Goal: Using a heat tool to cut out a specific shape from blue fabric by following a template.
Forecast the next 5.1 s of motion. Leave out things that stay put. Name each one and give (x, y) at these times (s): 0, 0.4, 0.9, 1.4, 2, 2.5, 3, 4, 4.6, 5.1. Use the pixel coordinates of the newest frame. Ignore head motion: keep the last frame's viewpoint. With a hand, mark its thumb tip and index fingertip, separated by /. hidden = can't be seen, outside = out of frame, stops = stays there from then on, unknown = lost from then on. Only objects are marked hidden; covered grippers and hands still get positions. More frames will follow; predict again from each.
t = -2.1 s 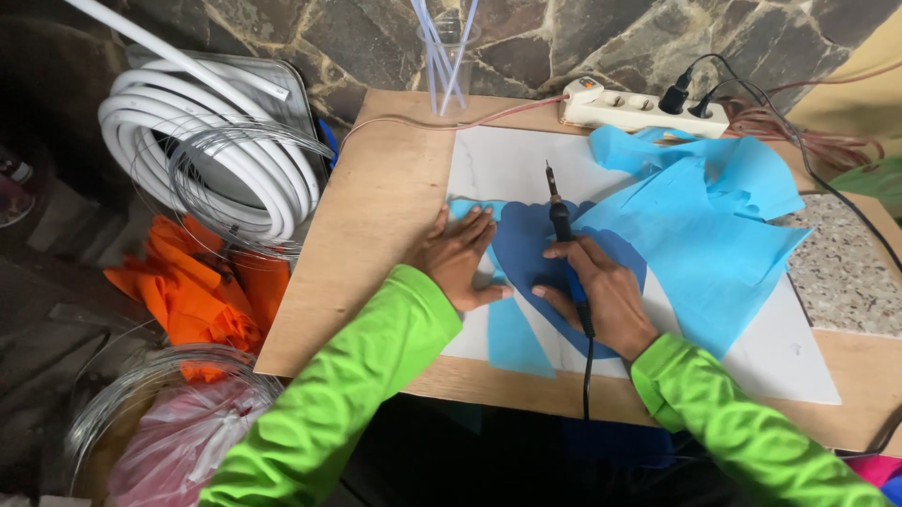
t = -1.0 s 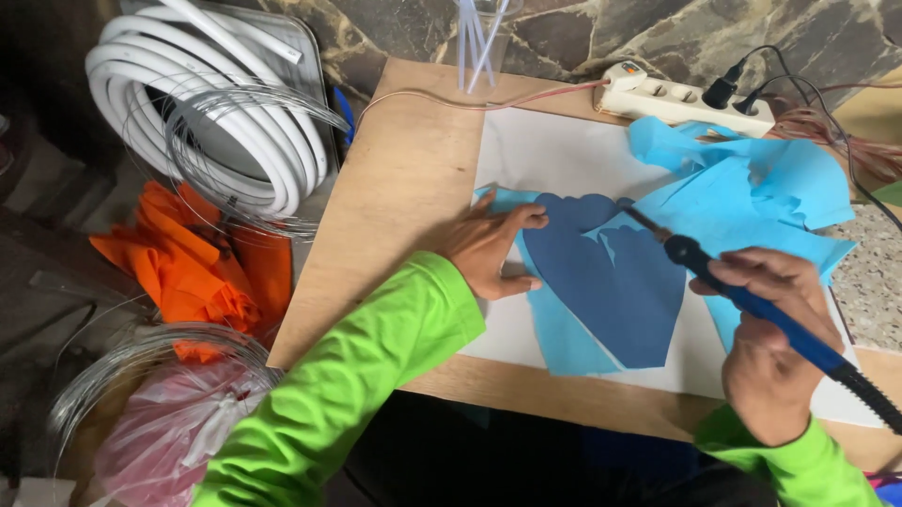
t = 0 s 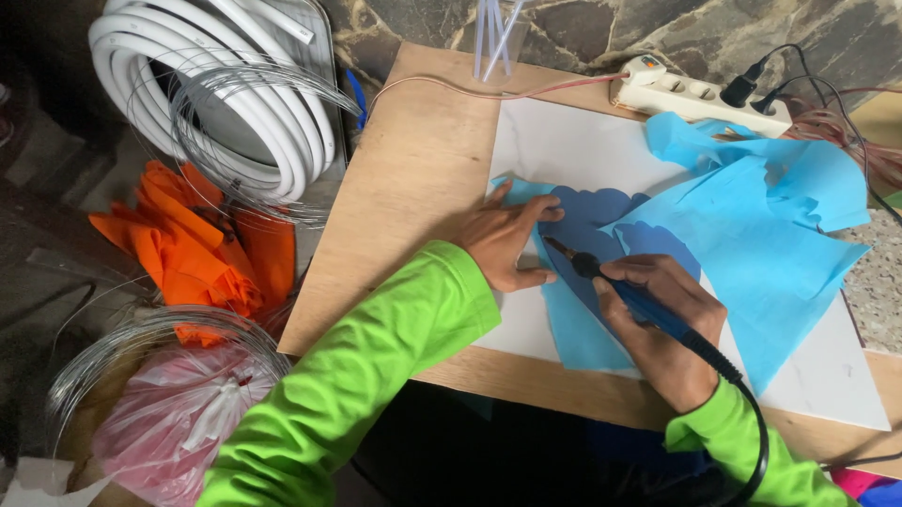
blue and black soldering iron: (637, 297) (632, 306) (647, 319) (667, 335) (669, 314) (645, 305) (641, 307) (771, 314) (622, 237) (622, 237)
narrow light blue fabric offcut: (561, 296) (560, 296) (562, 298) (567, 299) (573, 298) (565, 297) (568, 299) (573, 300) (579, 292) (566, 286)
left hand: (549, 278)/(557, 205) (549, 277)/(558, 208) (550, 278)/(562, 220) (551, 279)/(557, 234) (552, 279)/(559, 214) (552, 278)/(558, 213) (552, 280)/(557, 213) (552, 279)/(559, 213) (549, 277)/(561, 210) (538, 267)/(533, 256)
right hand: (598, 280)/(606, 276) (595, 286)/(604, 282) (612, 297)/(616, 291) (631, 309)/(637, 309) (630, 295)/(635, 290) (610, 284)/(616, 280) (615, 285)/(612, 280) (719, 321)/(754, 263) (576, 259)/(603, 229) (573, 262)/(604, 231)

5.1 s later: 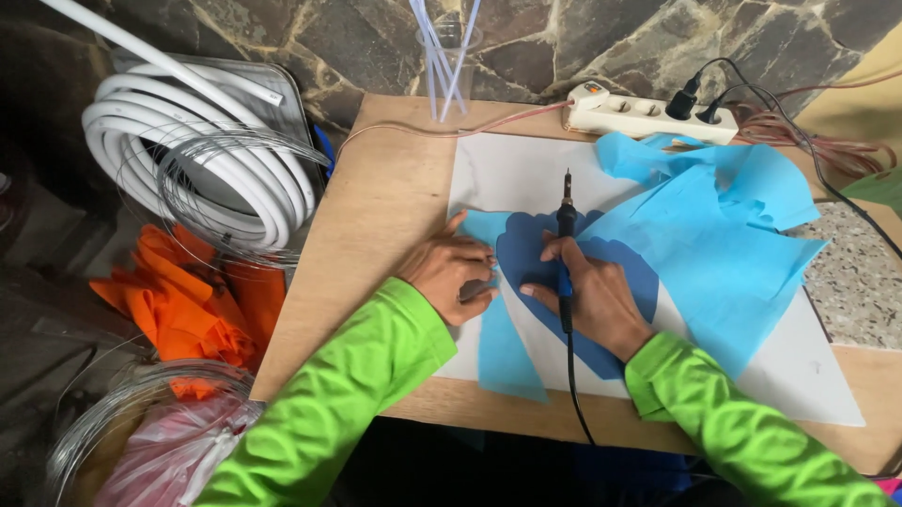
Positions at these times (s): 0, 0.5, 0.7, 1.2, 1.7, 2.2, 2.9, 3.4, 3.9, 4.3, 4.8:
blue and black soldering iron: (565, 261) (565, 260) (566, 262) (693, 198) (611, 218) (592, 223) (587, 233) (586, 242) (581, 246) (581, 253) (585, 260)
narrow light blue fabric offcut: (496, 317) (487, 345) (494, 368) (532, 404) stops
left hand: (494, 297)/(488, 285) (512, 300)/(518, 269) (528, 307)/(532, 275) (570, 316)/(538, 305) (573, 325)/(557, 282) stops
right hand: (523, 288)/(547, 256) (524, 290)/(542, 255) (531, 289)/(543, 255) (684, 204)/(663, 141) (571, 217)/(586, 203) (556, 217)/(569, 208) (549, 225)/(562, 218) (548, 233)/(561, 227) (541, 239)/(551, 234) (536, 246)/(548, 243) (539, 253)/(552, 249)

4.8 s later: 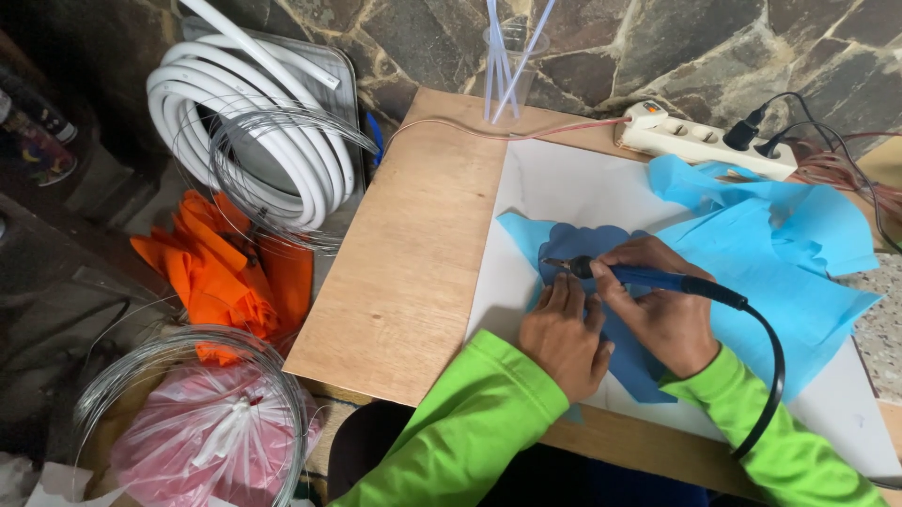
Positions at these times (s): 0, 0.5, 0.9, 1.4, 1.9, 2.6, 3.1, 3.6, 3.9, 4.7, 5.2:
blue and black soldering iron: (640, 276) (644, 281) (650, 284) (652, 285) (652, 286) (639, 261) (635, 270) (640, 279) (647, 285) (706, 262) (637, 287)
right hand: (592, 263)/(606, 261) (593, 266)/(606, 265) (596, 270)/(610, 269) (596, 271)/(612, 273) (598, 272)/(612, 273) (597, 244)/(609, 245) (590, 252)/(602, 255) (594, 262)/(602, 263) (596, 269)/(609, 272) (670, 245)/(692, 214) (619, 285)/(602, 270)

